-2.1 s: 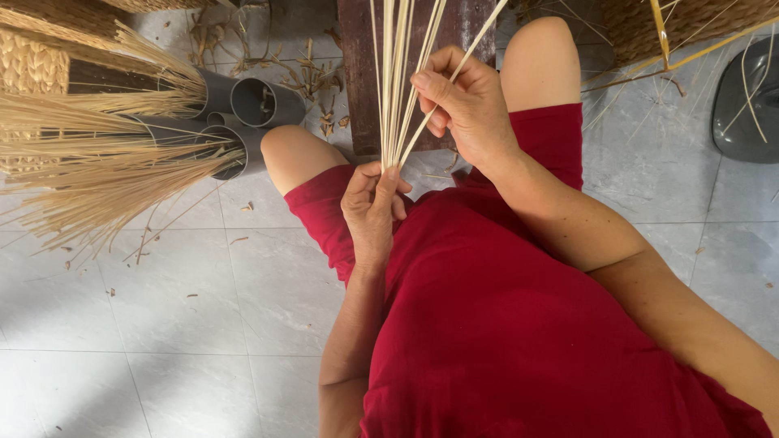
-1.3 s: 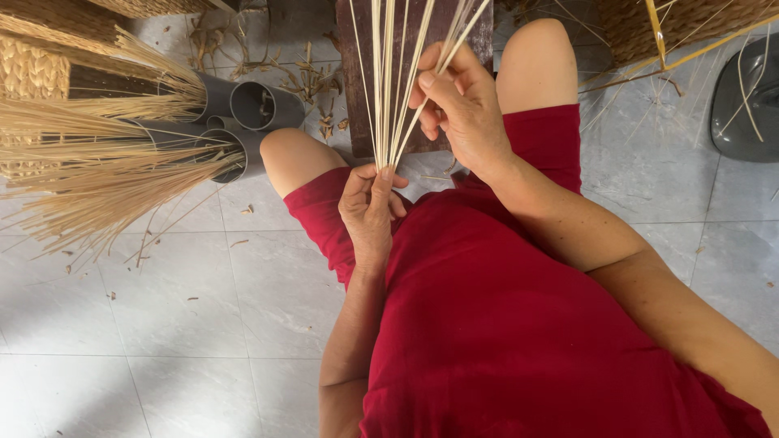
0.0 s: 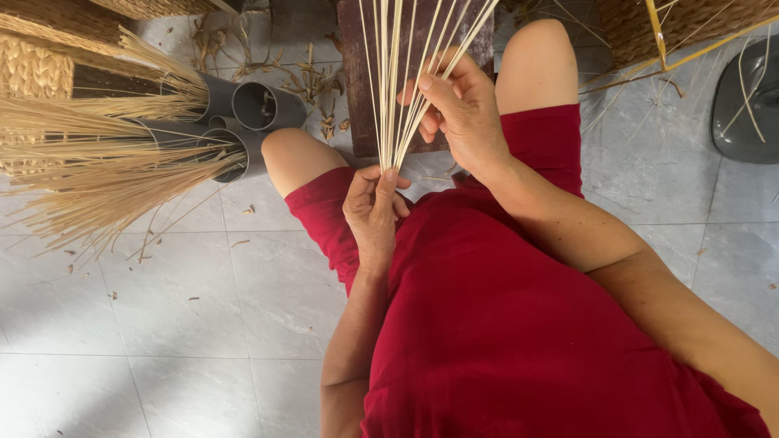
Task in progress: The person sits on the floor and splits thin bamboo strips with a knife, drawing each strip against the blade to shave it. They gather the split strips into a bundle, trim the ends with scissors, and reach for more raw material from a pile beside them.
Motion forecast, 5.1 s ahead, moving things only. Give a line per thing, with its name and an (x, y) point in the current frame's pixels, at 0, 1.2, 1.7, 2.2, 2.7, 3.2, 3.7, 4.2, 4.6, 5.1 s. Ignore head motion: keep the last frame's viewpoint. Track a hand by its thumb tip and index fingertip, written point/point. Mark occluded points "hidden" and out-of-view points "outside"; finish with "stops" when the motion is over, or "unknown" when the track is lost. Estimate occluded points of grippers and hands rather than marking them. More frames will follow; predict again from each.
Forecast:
bundle of thin bamboo strips: (394, 100) (406, 103) (405, 103) (405, 103) (411, 106) (428, 108) (426, 107) (433, 107) (428, 107) (438, 106)
left hand: (388, 172)/(392, 170) (391, 174)/(400, 173) (386, 174)/(395, 174) (383, 174)/(392, 174) (388, 174)/(397, 175) (396, 178)/(403, 177) stops
right hand: (427, 78)/(425, 77) (417, 83)/(418, 92) (422, 82)/(421, 93) (423, 79)/(419, 79) (419, 82)/(419, 84) (442, 49)/(433, 50) (449, 41)/(446, 46) (440, 42)/(437, 42) (444, 44)/(444, 43) (447, 35)/(434, 40)

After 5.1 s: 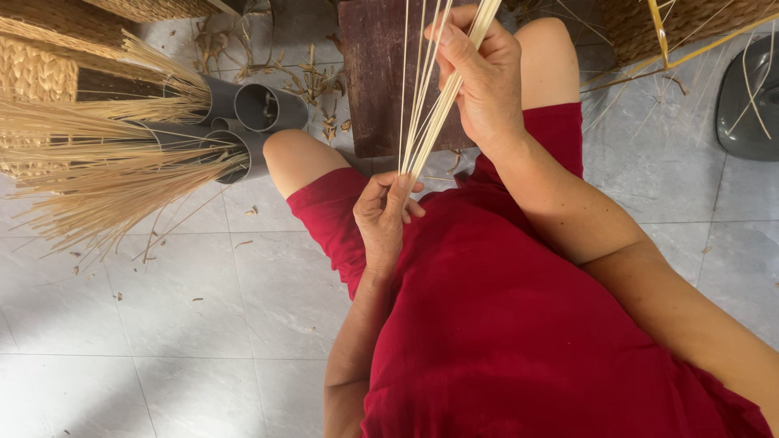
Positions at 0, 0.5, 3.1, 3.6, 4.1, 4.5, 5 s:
bundle of thin bamboo strips: (438, 103) (435, 102) (427, 22) (494, 99) (470, 61) (390, 7) outside
left hand: (400, 179)/(407, 177) (400, 177)/(405, 174) (430, 60)/(442, 57) (385, 169)/(382, 169) (405, 123)/(402, 119) (359, 48)/(359, 47) outside

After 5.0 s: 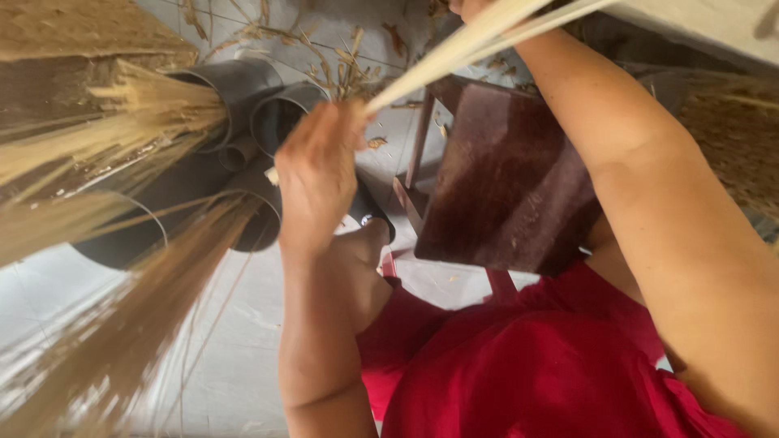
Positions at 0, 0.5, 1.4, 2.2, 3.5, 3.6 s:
bundle of thin bamboo strips: (420, 75) (455, 84) (466, 150) (588, 403) outside outside
single thin bamboo strip: hidden hidden (576, 139) (595, 407) outside outside
left hand: (356, 115)/(359, 112) (365, 139)/(362, 122) (406, 206)/(414, 198) (551, 428)/(553, 409) outside/(532, 430) outside

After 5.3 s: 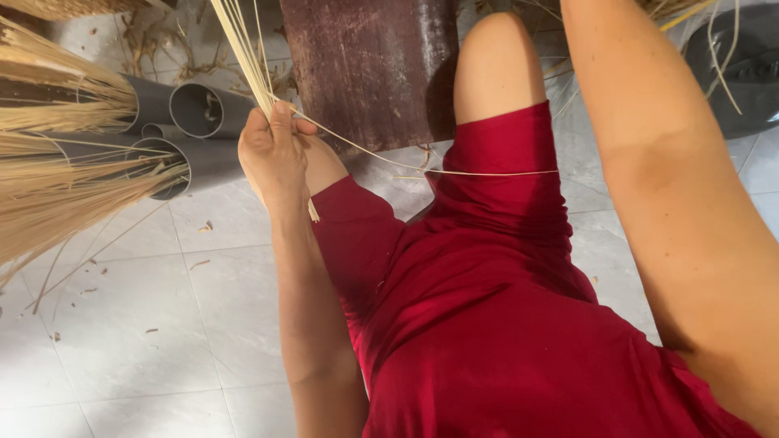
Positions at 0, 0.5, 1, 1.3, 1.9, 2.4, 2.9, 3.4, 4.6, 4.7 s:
bundle of thin bamboo strips: (247, 61) (248, 98) (285, 177) (223, 90) (204, 94) (206, 92) (188, 95) (257, 95) (321, 100) (319, 99)
single thin bamboo strip: (420, 169) (411, 159) (416, 151) (401, 143) (390, 140) (386, 135) (370, 120) (349, 100) (361, 86) (363, 88)
yellow-handled scissors: hidden hidden (626, 161) (553, 262) (562, 246) (529, 211) (585, 161) (575, 162) (417, 144) (418, 144)
left hand: (277, 103)/(293, 115) (262, 98)/(273, 106) (244, 86)/(257, 102) (235, 85)/(243, 102) (224, 99)/(230, 114) (227, 97)/(234, 110) (205, 108)/(220, 94) (281, 107)/(296, 106) (354, 112)/(353, 110) (351, 113)/(352, 112)

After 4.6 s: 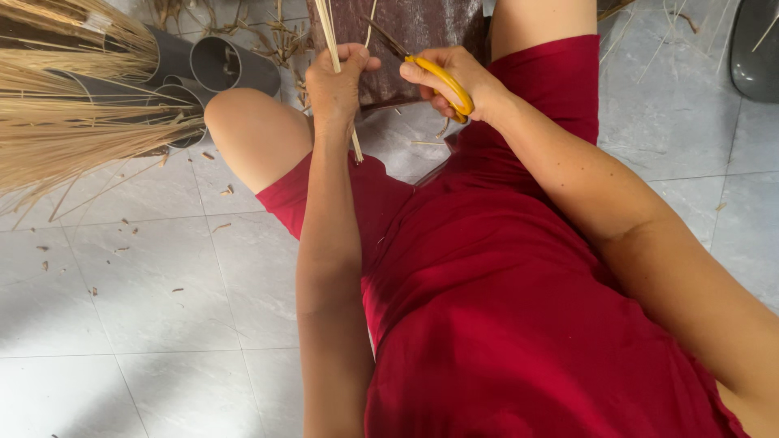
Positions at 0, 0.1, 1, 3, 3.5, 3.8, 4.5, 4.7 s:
bundle of thin bamboo strips: (329, 36) (327, 36) outside outside outside outside (348, 16) (370, 37)
single thin bamboo strip: (371, 22) (373, 24) outside hidden hidden hidden hidden hidden
yellow-handled scissors: (424, 71) (424, 71) (399, 39) hidden (416, 49) stops
left hand: (363, 51)/(362, 50) (360, 52)/(361, 53) (341, 19)/(345, 23) (437, 27)/(444, 23) (403, 9)/(412, 12) (350, 2)/(378, 19) (357, 59)/(392, 71) (367, 74)/(403, 64)
right hand: (404, 68)/(412, 80) (407, 67)/(413, 84) (408, 64)/(403, 30) unknown

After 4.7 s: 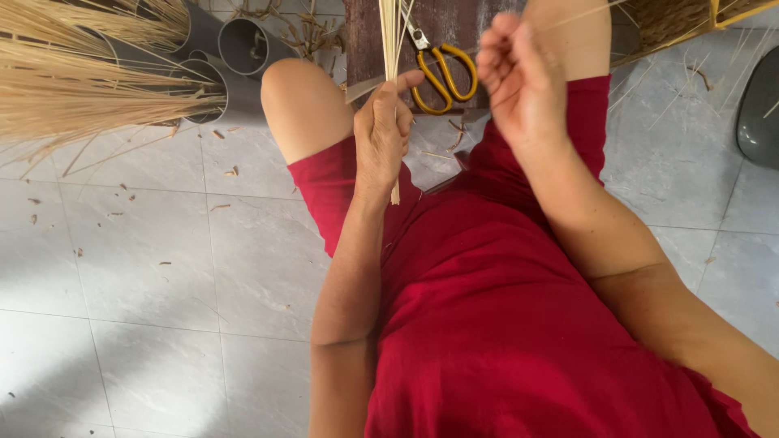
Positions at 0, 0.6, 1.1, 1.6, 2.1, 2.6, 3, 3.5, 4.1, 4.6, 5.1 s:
bundle of thin bamboo strips: (391, 51) (409, 32) (383, 77) (425, 78) (440, 53) (438, 48) (452, 45) (429, 31) outside outside (424, 30)
thin flexible bamboo strip: (487, 46) (366, 101) (318, 92) (354, 119) (414, 133) (419, 138) (418, 138) (429, 135) (438, 123) stops
left hand: (383, 83)/(416, 79) (393, 118)/(397, 106) (367, 120)/(390, 122) (392, 138)/(412, 151) (396, 144)/(393, 112) (397, 143)/(394, 112) (404, 147)/(401, 111) (416, 124)/(420, 118) (419, 126)/(422, 125) (427, 126)/(430, 124) (419, 134)/(420, 135)
right hand: (531, 30)/(506, 28) (403, 75)/(387, 87) (428, 67)/(419, 83) (404, 128)/(392, 119) (419, 136)/(421, 156) (436, 130)/(418, 140) (421, 151)/(429, 157) (446, 138)/(440, 151) (452, 121)/(454, 114) (448, 102)/(447, 105) (455, 117)/(454, 115)

